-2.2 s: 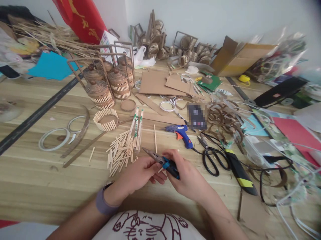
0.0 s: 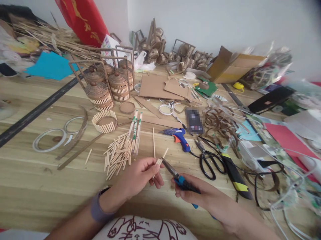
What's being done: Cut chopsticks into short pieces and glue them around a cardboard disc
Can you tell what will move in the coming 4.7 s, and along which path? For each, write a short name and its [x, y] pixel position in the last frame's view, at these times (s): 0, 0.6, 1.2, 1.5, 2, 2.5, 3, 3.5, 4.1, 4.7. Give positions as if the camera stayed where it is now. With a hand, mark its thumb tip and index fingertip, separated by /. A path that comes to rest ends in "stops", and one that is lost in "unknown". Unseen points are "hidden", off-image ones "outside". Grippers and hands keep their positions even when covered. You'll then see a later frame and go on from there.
blue-handled pliers: [179, 180] [173, 176] [172, 177] [172, 175] [173, 175] [172, 176] [184, 163] [165, 162] [174, 159] [164, 164]
short wooden stick: [162, 159] [167, 164] [167, 164] [167, 164] [167, 163] [168, 165] [165, 163] [159, 164] [166, 163] [157, 171]
small wooden stick piece: [157, 164] [161, 169] [160, 169] [160, 168] [161, 168] [161, 169] hidden hidden [154, 158] hidden
left hand: [162, 165]/[162, 174] [166, 172]/[163, 184] [167, 172]/[160, 186] [166, 170]/[159, 185] [164, 167]/[161, 181] [165, 169]/[162, 181] [159, 166]/[159, 173] [150, 168]/[154, 167] [156, 158]/[156, 169] [163, 164]/[162, 174]
right hand: [177, 191]/[172, 184] [174, 192]/[166, 184] [175, 196]/[170, 189] [173, 189]/[166, 185] [173, 192]/[163, 179] [173, 192]/[169, 186] [180, 167]/[176, 158] [167, 165]/[164, 163] [170, 164]/[166, 161] [163, 169]/[161, 162]

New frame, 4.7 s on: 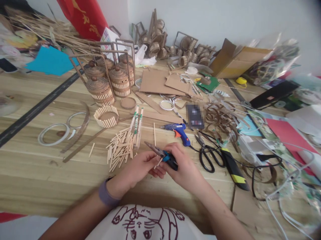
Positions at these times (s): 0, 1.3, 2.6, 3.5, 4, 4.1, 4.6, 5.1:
blue-handled pliers: [165, 157] [152, 140] [164, 154] [176, 172] [174, 170] stops
bare wooden chopstick: [154, 136] [154, 132] [153, 132] [173, 146] stops
left hand: [164, 157]/[163, 167] [133, 141]/[133, 146] [159, 147]/[160, 155] [168, 165]/[167, 176] [168, 169]/[167, 178] [167, 169]/[167, 179] [169, 168]/[168, 181] [167, 166]/[165, 174]
right hand: [163, 162]/[161, 155] [157, 147]/[156, 140] [154, 162]/[158, 147] [180, 187]/[171, 183] [179, 188]/[169, 182] [179, 188]/[169, 182] [178, 187]/[171, 183] [176, 184]/[170, 180]

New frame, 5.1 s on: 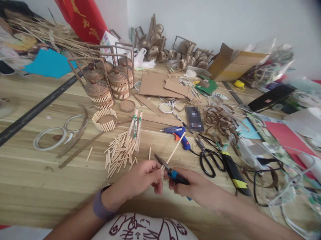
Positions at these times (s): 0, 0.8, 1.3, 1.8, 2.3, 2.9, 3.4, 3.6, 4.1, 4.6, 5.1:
blue-handled pliers: [173, 174] [172, 174] [175, 169] [168, 152] [163, 150] [179, 151] [167, 156] [166, 158] [166, 155] [159, 161] [185, 180]
bare wooden chopstick: [173, 153] [173, 155] [161, 137] [175, 151] [173, 150] [180, 151] [171, 150] [168, 154] [155, 145] [154, 140] [163, 152]
small wooden stick piece: [161, 168] [161, 168] hidden hidden hidden hidden hidden hidden hidden hidden [157, 162]
left hand: [167, 172]/[165, 180] [164, 169]/[164, 179] [153, 152]/[155, 162] [154, 160]/[153, 166] [149, 160]/[149, 165] [149, 151]/[146, 161] [159, 156]/[158, 162] [161, 159]/[161, 166] [160, 155]/[158, 163] [161, 156]/[162, 160] [163, 164]/[163, 171]
right hand: [177, 191]/[170, 187] [176, 191]/[169, 186] [172, 178]/[170, 177] [165, 154]/[165, 150] [161, 153]/[162, 149] [171, 156]/[171, 153] [164, 161]/[158, 152] [163, 161]/[155, 151] [158, 160]/[159, 147] [155, 167]/[156, 151] [179, 188]/[176, 188]

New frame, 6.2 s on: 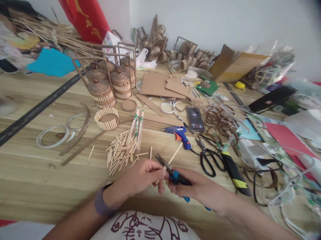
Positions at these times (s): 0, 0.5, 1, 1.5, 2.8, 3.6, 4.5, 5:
blue-handled pliers: [174, 176] [174, 175] [174, 175] [174, 174] [173, 158] [168, 153] [168, 162] [163, 160]
bare wooden chopstick: [172, 160] [171, 161] [172, 160] [172, 160] [165, 159] [161, 156] [161, 172] [155, 153]
left hand: [167, 173]/[166, 189] [168, 173]/[167, 187] [166, 172]/[167, 182] [170, 170]/[167, 180] [155, 163]/[158, 165] [153, 159]/[152, 167] [167, 168]/[165, 179] [160, 152]/[162, 161]

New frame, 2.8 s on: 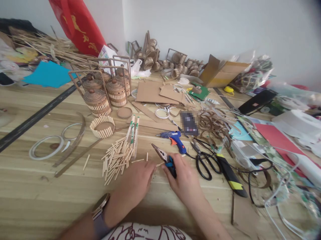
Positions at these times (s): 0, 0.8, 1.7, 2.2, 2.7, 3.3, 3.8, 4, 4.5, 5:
blue-handled pliers: [168, 163] [164, 158] [163, 167] [158, 165] [167, 171] [173, 180] [170, 178] stops
bare wooden chopstick: [160, 164] [157, 162] [156, 178] [150, 159] [152, 158] [163, 168] [163, 168] [163, 168] [164, 168] [162, 166]
small wooden stick piece: hidden hidden hidden hidden [150, 159] [158, 172] stops
left hand: [151, 169]/[155, 171] [149, 165]/[148, 173] [163, 173]/[161, 185] [155, 158]/[158, 166] [157, 161]/[157, 169] [166, 173]/[164, 183] [166, 175]/[163, 184] [165, 175]/[163, 184] [166, 174]/[163, 185] [165, 170]/[161, 182]
right hand: [165, 164]/[165, 159] [163, 160]/[163, 158] [161, 174]/[152, 155] [151, 171]/[157, 149] [155, 181]/[159, 161] [170, 191]/[164, 187] [166, 191]/[161, 187] [167, 192]/[162, 188] [171, 194]/[164, 189] [168, 191]/[161, 185]

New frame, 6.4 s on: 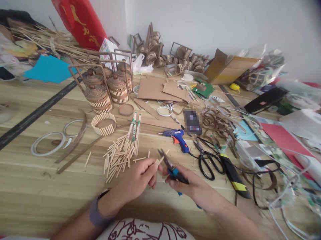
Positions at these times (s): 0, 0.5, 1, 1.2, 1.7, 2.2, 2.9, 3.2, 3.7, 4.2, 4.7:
blue-handled pliers: [173, 171] [169, 167] [165, 163] [163, 163] [184, 167] [167, 169] [171, 162] [168, 160] [168, 159] [173, 158] [191, 157]
bare wooden chopstick: [161, 160] [162, 168] [159, 165] [158, 166] [173, 171] [158, 177] hidden hidden hidden hidden hidden
small wooden stick piece: hidden hidden hidden hidden [155, 162] [151, 175] [143, 199] [143, 199] [143, 199] [143, 199] hidden
chopsticks in green-printed wrapper: [132, 127] [132, 127] [132, 127] [132, 127] [132, 127] [132, 127] [132, 127] [132, 127] [132, 127] [131, 120] [177, 159]
left hand: [159, 163]/[158, 175] [155, 172]/[159, 172] [147, 171]/[152, 172] [147, 172]/[152, 172] [161, 162]/[161, 173] [167, 171]/[165, 175] [143, 150]/[145, 153] [139, 157]/[138, 166] [127, 141]/[124, 147] [127, 131]/[126, 137] [161, 177]/[158, 184]
right hand: [169, 180]/[166, 175] [168, 169]/[164, 163] [165, 166]/[163, 162] [164, 166]/[162, 162] [176, 170]/[173, 167] [165, 171]/[161, 166] [167, 165]/[165, 156] [165, 163]/[163, 155] [165, 161]/[164, 153] [168, 160]/[168, 155] [180, 154]/[185, 152]

